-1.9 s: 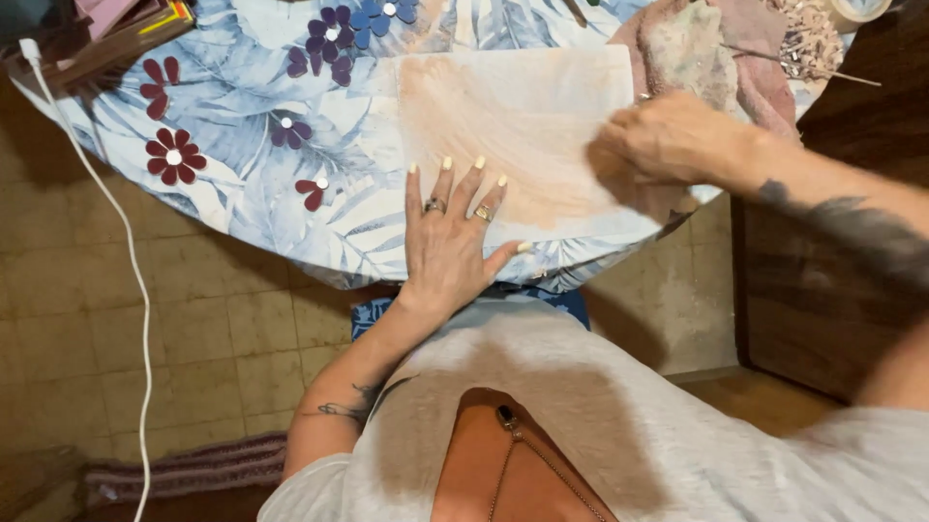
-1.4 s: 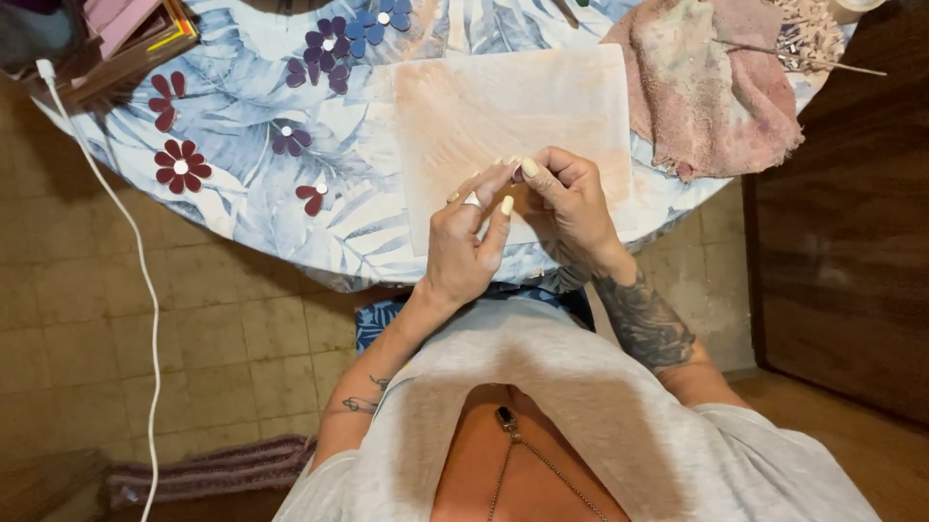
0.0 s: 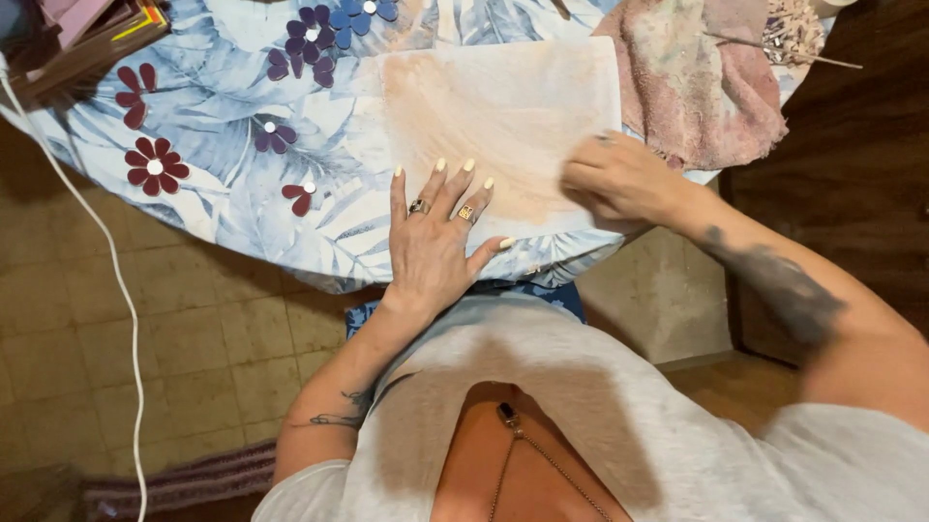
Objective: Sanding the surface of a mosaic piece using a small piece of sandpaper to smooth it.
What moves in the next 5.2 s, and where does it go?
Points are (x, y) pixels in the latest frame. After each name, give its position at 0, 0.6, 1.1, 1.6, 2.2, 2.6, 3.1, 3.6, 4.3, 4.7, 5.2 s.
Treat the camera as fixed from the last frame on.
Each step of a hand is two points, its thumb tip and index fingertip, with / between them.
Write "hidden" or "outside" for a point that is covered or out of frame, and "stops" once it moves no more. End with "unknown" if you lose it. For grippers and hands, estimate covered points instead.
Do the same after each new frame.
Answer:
maroon petal-shaped mosaic tile: hidden hidden (532, 205) (508, 213) (512, 178) (509, 174) (510, 186) (517, 178) hidden hidden (520, 181)
left hand: (511, 241)/(489, 189) (511, 243)/(489, 191) (417, 211)/(491, 130) (475, 203)/(496, 165) (498, 180)/(524, 160) (484, 173)/(524, 156) (511, 198)/(525, 156) (497, 207)/(506, 169) (495, 229)/(489, 186) (513, 225)/(496, 170) (524, 197)/(524, 151)
right hand: (554, 187)/(561, 183) (507, 157)/(516, 157) (540, 202)/(534, 214) (519, 208)/(509, 220) (508, 183)/(507, 202) (505, 175)/(511, 195) (516, 169)/(506, 192) (521, 184)/(529, 187) (452, 104)/(477, 118) (576, 172)/(579, 174) (522, 178)/(526, 197)

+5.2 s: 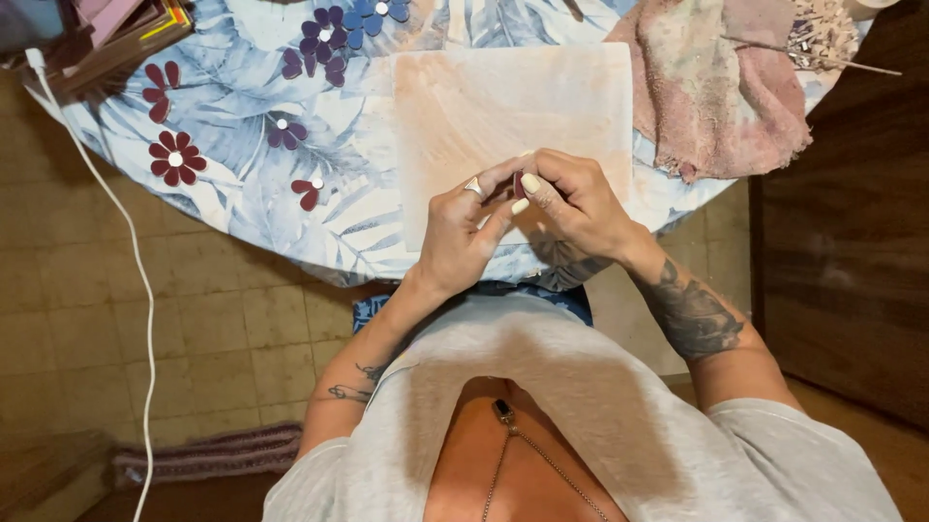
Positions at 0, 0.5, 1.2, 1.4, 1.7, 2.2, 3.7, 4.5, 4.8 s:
maroon petal-shaped mosaic tile: (518, 184) hidden hidden hidden (529, 158) (514, 179) (504, 186) stops
left hand: (522, 201)/(523, 155) (520, 228)/(515, 174) (521, 240)/(511, 186) (517, 211)/(514, 166) (527, 170)/(525, 155) (505, 187)/(504, 171) (500, 199)/(494, 191) stops
right hand: (520, 182)/(525, 201) (590, 191)/(607, 193) (597, 187)/(601, 187) (607, 173)/(612, 171) (527, 176)/(513, 189) (532, 164)/(521, 183) (514, 155)/(515, 198) (506, 168)/(514, 202) (505, 166)/(512, 197)

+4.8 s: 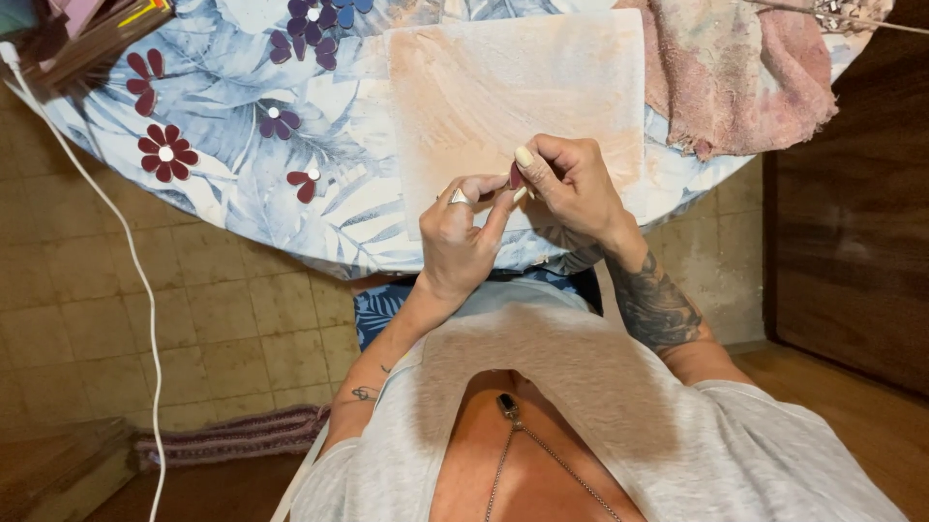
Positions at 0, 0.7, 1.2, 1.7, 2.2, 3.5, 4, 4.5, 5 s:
left hand: (511, 189)/(502, 179) (506, 189)/(498, 173) (514, 197)/(502, 179) (517, 218)/(510, 175) (526, 226)/(508, 175) (529, 199)/(522, 148) (522, 199)/(520, 188) (519, 233)/(504, 182) (526, 240)/(505, 180)
right hand: (511, 153)/(519, 185) (506, 172)/(520, 193) (513, 180)/(524, 190) (553, 152)/(564, 153) (564, 164)/(576, 160) (522, 173)/(531, 189) (521, 182)/(538, 194) (437, 108)/(462, 115) (478, 107)/(488, 120)

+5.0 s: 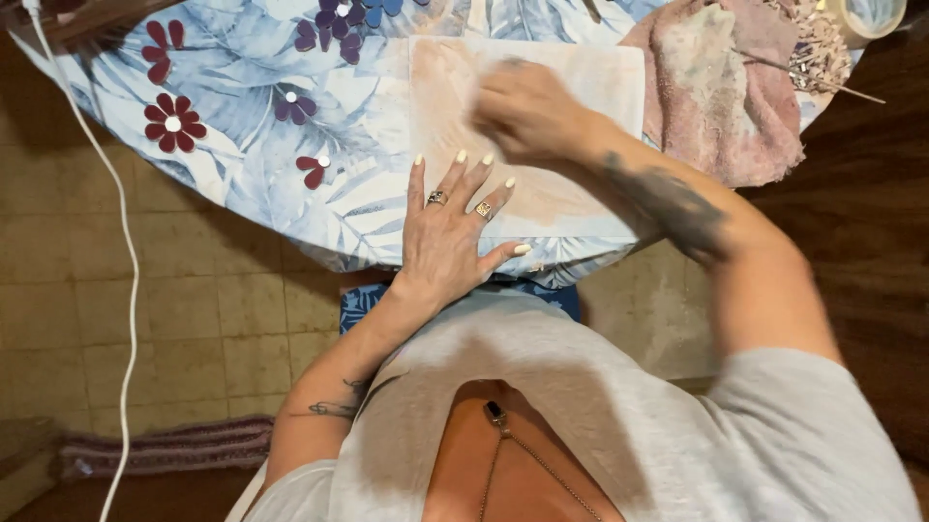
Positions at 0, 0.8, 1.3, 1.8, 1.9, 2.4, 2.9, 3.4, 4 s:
maroon petal-shaped mosaic tile: hidden hidden hidden (554, 136) (536, 152) (515, 159) (529, 160) (522, 172) (518, 166)
left hand: (525, 243)/(510, 183) (522, 247)/(509, 183) (519, 247)/(507, 182) (521, 218)/(504, 169) (513, 194)/(506, 155) (503, 174)/(516, 144) (508, 178)/(518, 147) (504, 184)/(517, 157) (513, 187)/(515, 147)
right hand: (491, 112)/(498, 125) (481, 108)/(500, 116) (445, 97)/(462, 109) (559, 126)/(565, 140) (545, 141)/(537, 157) (527, 154)/(512, 170) (539, 152)/(516, 169) (519, 163)/(520, 182) (551, 153)/(506, 166)

